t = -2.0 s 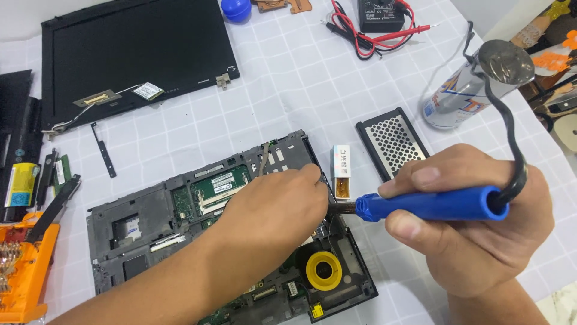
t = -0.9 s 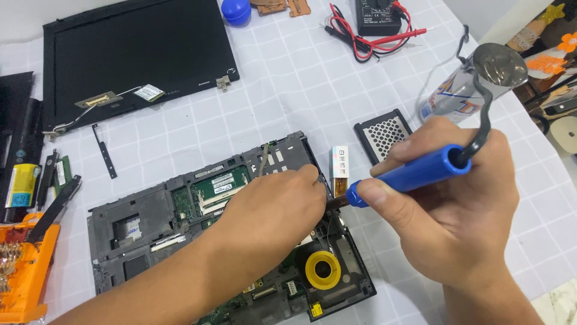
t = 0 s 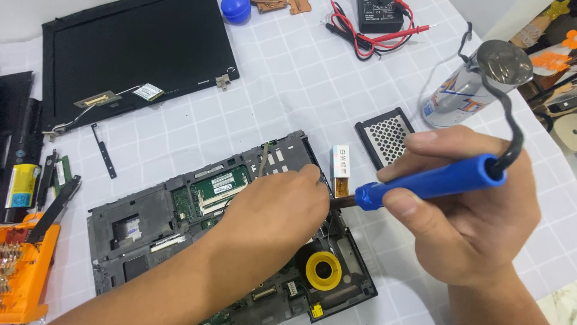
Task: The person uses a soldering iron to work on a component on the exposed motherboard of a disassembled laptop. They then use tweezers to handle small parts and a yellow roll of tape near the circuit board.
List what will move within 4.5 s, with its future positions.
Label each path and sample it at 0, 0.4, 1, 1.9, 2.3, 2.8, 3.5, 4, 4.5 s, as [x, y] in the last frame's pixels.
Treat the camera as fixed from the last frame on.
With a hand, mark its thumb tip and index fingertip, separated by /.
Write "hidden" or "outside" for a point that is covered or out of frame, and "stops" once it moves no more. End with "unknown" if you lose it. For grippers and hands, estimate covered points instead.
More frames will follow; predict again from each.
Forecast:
blue soldering iron: [410, 187] [404, 190] [394, 187] [386, 168] [373, 156] [377, 163] [383, 163] [382, 169] [370, 160]
left hand: [293, 210]/[304, 217] [297, 211]/[303, 217] [307, 206]/[308, 214] [294, 208]/[304, 215] [281, 210]/[297, 216] [279, 207]/[291, 218] [294, 202]/[309, 188] stops
right hand: [390, 192]/[427, 140] [385, 195]/[418, 141] [374, 200]/[396, 159] [369, 179]/[377, 153] [364, 164]/[365, 135] [368, 172]/[355, 144] [375, 174]/[368, 145] [364, 180]/[369, 154] [357, 173]/[352, 116]

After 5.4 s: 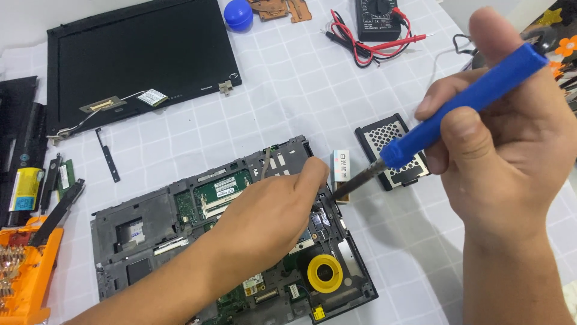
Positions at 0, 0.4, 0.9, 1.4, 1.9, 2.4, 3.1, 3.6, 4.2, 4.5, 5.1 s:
blue soldering iron: [424, 134] [387, 151] [380, 159] [380, 159] [374, 148] [395, 145] [568, 13] outside outside outside outside
left hand: [295, 208]/[309, 202] [302, 206]/[312, 198] [304, 206]/[313, 197] [307, 208]/[313, 200] [307, 204]/[313, 196] [309, 205]/[312, 202] [308, 207]/[311, 202] [310, 208]/[313, 198] [305, 210]/[308, 195] stops
right hand: [453, 112]/[483, 22] [388, 148]/[406, 67] [374, 168]/[391, 82] [363, 161]/[389, 98] [398, 170]/[422, 127] [448, 158]/[453, 115] unknown

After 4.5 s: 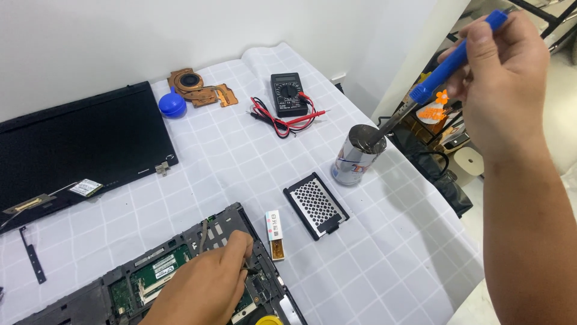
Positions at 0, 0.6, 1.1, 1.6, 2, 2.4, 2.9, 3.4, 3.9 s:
blue soldering iron: [431, 83] [429, 87] [408, 101] [403, 100] [398, 105] stops
left hand: [243, 277]/[246, 260] [244, 277]/[247, 263] [246, 280]/[248, 263] [243, 276]/[248, 264] [237, 276]/[247, 265] stops
right hand: [479, 21]/[469, 34] [456, 31]/[470, 45] [435, 63]/[429, 64] [410, 89]/[405, 79] [481, 125]/[471, 132] [343, 215]/[344, 211] [335, 223]/[334, 220] [333, 226]/[332, 221] [332, 229]/[330, 223]

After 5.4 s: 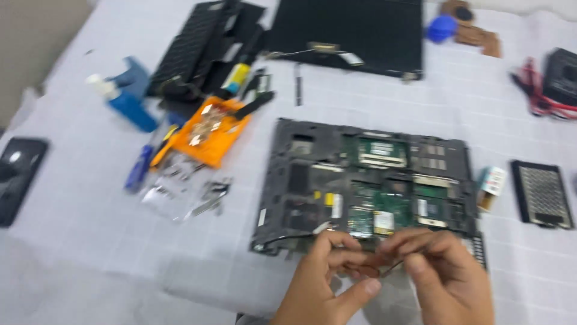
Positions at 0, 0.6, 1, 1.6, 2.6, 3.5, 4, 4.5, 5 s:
orange screwdriver bit case with clear lid: [211, 132] [211, 132] [211, 132] [211, 132] [211, 132] [211, 132] [211, 132] [225, 138] [231, 138]
left hand: [376, 275]/[358, 251] [129, 203]/[141, 197] [158, 152]/[161, 139] [251, 231]/[257, 192] [284, 266]/[273, 201] [228, 222]/[246, 207] [201, 221]/[169, 187] [211, 225]/[172, 191] [228, 234]/[191, 193]
right hand: [408, 253]/[401, 253] [363, 244]/[357, 225] [394, 217]/[396, 228] [492, 252]/[484, 242] [515, 218]/[508, 211] [257, 125]/[248, 113] [256, 252]/[265, 241] [258, 258]/[260, 242] [252, 243]/[251, 228]

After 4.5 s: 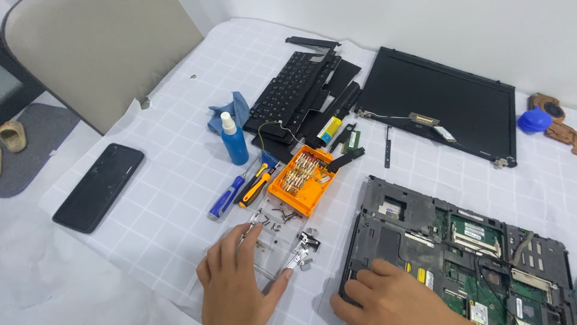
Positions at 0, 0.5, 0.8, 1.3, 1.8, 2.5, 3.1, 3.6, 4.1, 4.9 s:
metal tweezers: hidden hidden hidden [300, 138] [313, 116] [447, 247] outside outside outside hidden
left hand: [289, 271]/[258, 228] [302, 284]/[272, 232] [306, 284]/[275, 232] [308, 282]/[277, 234] [295, 270]/[274, 234] outside/[376, 285] outside outside outside outside
right hand: [339, 320]/[343, 303] [342, 305]/[338, 286] [345, 209]/[335, 198] [305, 125]/[289, 116] [311, 106]/[305, 98] outside outside outside outside outside

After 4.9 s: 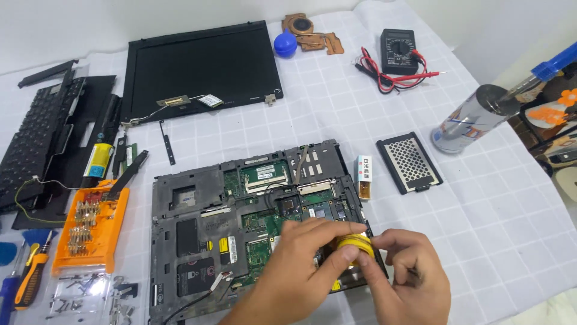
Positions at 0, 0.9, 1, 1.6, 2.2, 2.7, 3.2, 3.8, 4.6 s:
blue soldering iron: [550, 67] [550, 67] [550, 67] [550, 67] [550, 67] [550, 67] [550, 67] [561, 59] outside
yellow solder spool: [355, 246] hidden hidden hidden [323, 195] hidden hidden hidden hidden
metal tweezers: hidden [393, 267] [392, 276] [404, 247] [408, 214] [430, 227] [443, 228] stops
left hand: [351, 246]/[364, 231] [335, 260]/[331, 276] [339, 271]/[334, 282] [346, 227]/[352, 233] [355, 193]/[357, 202] [335, 189]/[337, 192] [338, 196]/[339, 198] [332, 200]/[334, 200] [331, 197]/[331, 199]
right hand: [362, 252]/[399, 289] [347, 261]/[341, 247] [348, 269]/[344, 261] [366, 237]/[364, 238] [373, 206]/[373, 202] [427, 234]/[429, 224] unknown

